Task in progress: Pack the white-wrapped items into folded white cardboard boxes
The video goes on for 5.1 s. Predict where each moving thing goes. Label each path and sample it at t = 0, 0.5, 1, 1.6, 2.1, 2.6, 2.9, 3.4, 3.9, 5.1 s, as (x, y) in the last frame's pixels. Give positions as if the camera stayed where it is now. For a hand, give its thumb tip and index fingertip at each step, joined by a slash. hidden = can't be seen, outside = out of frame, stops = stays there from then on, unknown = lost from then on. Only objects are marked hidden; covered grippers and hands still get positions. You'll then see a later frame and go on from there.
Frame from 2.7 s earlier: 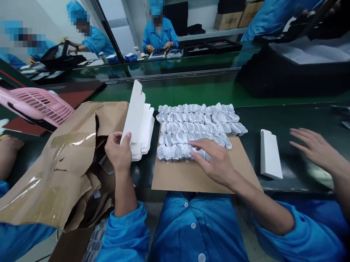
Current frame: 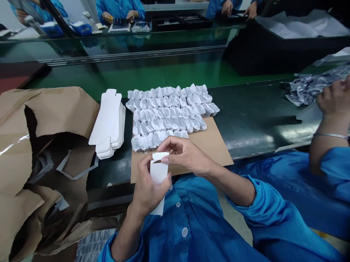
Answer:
white cardboard box: (159, 182) (158, 184) (162, 186) (157, 180) (150, 174) (153, 172) (158, 170) (158, 171) (157, 171) (238, 126)
white cardboard box: hidden hidden hidden hidden hidden hidden hidden hidden (107, 118) (93, 113)
white-wrapped item: (184, 135) (184, 135) (184, 135) (184, 135) (201, 137) (209, 141) (208, 136) (189, 160) (182, 157) hidden
left hand: (167, 170)/(154, 155) (169, 174)/(136, 151) (170, 177)/(160, 156) (164, 186)/(168, 170) (152, 178)/(148, 161) (154, 178)/(148, 159) (158, 175)/(153, 158) (159, 175)/(161, 161) (161, 172)/(159, 159) (94, 130)/(90, 129)
right hand: (160, 161)/(159, 153) (162, 163)/(154, 163) (164, 173)/(159, 173) (177, 179)/(170, 171) (201, 142)/(199, 135) (217, 152)/(205, 143) (208, 140)/(204, 135) (192, 164)/(184, 152) (179, 161)/(183, 155) (224, 104)/(225, 98)

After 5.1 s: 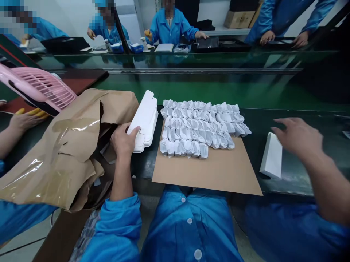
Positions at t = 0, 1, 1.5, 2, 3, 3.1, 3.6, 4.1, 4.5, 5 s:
white cardboard box: (141, 114) (204, 184) (206, 181) (197, 179) (190, 187) (189, 187) (187, 184) (188, 184) (189, 179) (189, 179)
left hand: (136, 128)/(132, 126) (176, 183)/(181, 177) (171, 175)/(172, 166) (197, 174)/(184, 152) (191, 181)/(184, 161) (191, 180)/(180, 161) (188, 182)/(179, 167) (191, 182)/(183, 166) (191, 180)/(180, 153) (191, 183)/(181, 157)
right hand: (260, 128)/(261, 122) (199, 195)/(192, 171) (212, 187)/(206, 170) (198, 187)/(196, 163) (192, 160)/(191, 159) (191, 162)/(191, 160) (192, 164)/(190, 159) (190, 174)/(190, 167) (190, 169)/(191, 166) (188, 178)/(185, 173)

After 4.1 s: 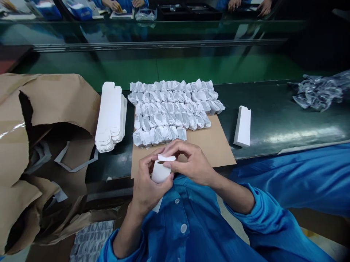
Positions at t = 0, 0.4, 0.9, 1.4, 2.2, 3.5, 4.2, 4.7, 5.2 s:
white cardboard box: (161, 179) (162, 172) (161, 173) (153, 172) (148, 166) (155, 164) (158, 164) (281, 123) (256, 120)
white cardboard box: hidden hidden hidden hidden hidden hidden (107, 114) (107, 114) (94, 99)
white-wrapped item: (182, 134) (182, 134) (182, 134) (182, 134) (184, 145) (201, 140) hidden hidden hidden
left hand: (170, 171)/(158, 157) (170, 168)/(152, 143) (170, 171)/(153, 148) (151, 163)/(134, 150) (147, 176)/(140, 157) (150, 170)/(143, 154) (161, 166)/(158, 153) unknown
right hand: (163, 165)/(163, 157) (164, 159)/(166, 155) (164, 169)/(160, 165) (159, 192)/(160, 155) (189, 145)/(184, 143) (196, 147)/(198, 133) (179, 161)/(175, 163) (293, 95)/(294, 101) (236, 125)/(233, 119)

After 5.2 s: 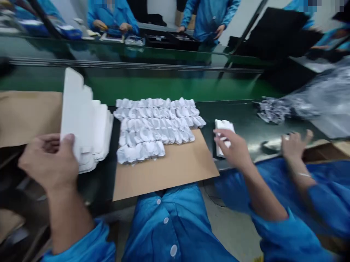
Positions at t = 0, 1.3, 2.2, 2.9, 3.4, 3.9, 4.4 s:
white cardboard box: (229, 134) (226, 143) hidden hidden hidden hidden hidden
white cardboard box: (75, 116) (160, 185) (152, 198) (156, 200) (156, 202) (157, 198) (159, 198)
left hand: (74, 139)/(62, 144) (129, 185)/(128, 174) (162, 193)/(151, 171) (165, 193)/(150, 172) (164, 195)/(144, 164) (164, 194)/(149, 160) (165, 193)/(152, 161)
right hand: (213, 139)/(210, 133) (173, 181)/(165, 169) (164, 180)/(154, 173) (156, 179)/(154, 172) (158, 181)/(152, 179) (162, 174)/(158, 173) (160, 181)/(156, 176)

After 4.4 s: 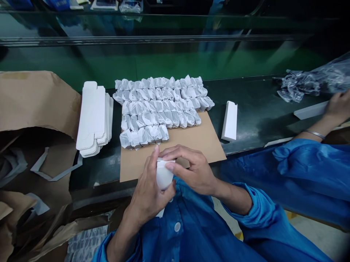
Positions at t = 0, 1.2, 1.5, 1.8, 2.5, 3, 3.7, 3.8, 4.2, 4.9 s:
white cardboard box: (164, 180) (141, 173) (138, 169) (135, 172) (136, 167) (139, 171) (144, 163) (154, 162) (181, 145) (255, 125)
white-wrapped item: (164, 132) (163, 133) (171, 143) (175, 135) (169, 135) (163, 157) hidden hidden hidden hidden
left hand: (171, 176)/(155, 145) (141, 180)/(131, 157) (137, 176)/(126, 155) (132, 176)/(126, 159) (133, 172)/(123, 156) (141, 172)/(136, 156) (152, 163)/(146, 149) (157, 165)/(155, 149) (185, 149)/(181, 131) (92, 112)/(84, 113)
right hand: (164, 166)/(160, 160) (173, 135)/(163, 133) (169, 147)/(168, 140) (183, 134)/(182, 128) (173, 140)/(171, 130) (162, 159)/(159, 153) (170, 167)/(159, 138) (169, 176)/(156, 146) (198, 137)/(191, 125) (245, 91)/(241, 91)

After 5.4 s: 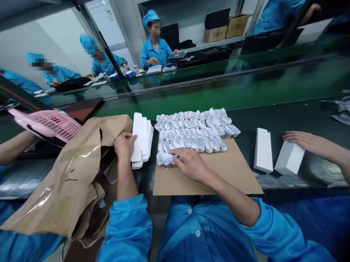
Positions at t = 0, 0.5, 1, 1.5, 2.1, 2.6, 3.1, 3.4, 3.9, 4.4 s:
white cardboard box: (139, 136) (180, 178) (208, 184) (178, 169) (180, 192) (182, 195) (178, 204) (176, 211) (175, 193) (162, 189)
white-wrapped item: (176, 158) (176, 158) (176, 158) (176, 158) (176, 158) (176, 158) (176, 158) (176, 158) (176, 158) (185, 155)
left hand: (135, 134)/(132, 135) (163, 176)/(161, 174) (177, 187)/(184, 183) (181, 185)/(148, 164) (189, 191)/(180, 175) (190, 189)/(178, 170) (187, 205)/(166, 176) (179, 201)/(159, 178) (165, 195)/(169, 181) (155, 196)/(152, 179)
right hand: (173, 157)/(167, 152) (184, 184)/(176, 161) (199, 188)/(185, 176) (198, 182)/(194, 167) (192, 168)/(186, 164) (182, 174)/(181, 168) (179, 197)/(173, 194) (172, 210)/(170, 188) (186, 175)/(177, 169) (191, 160)/(185, 159)

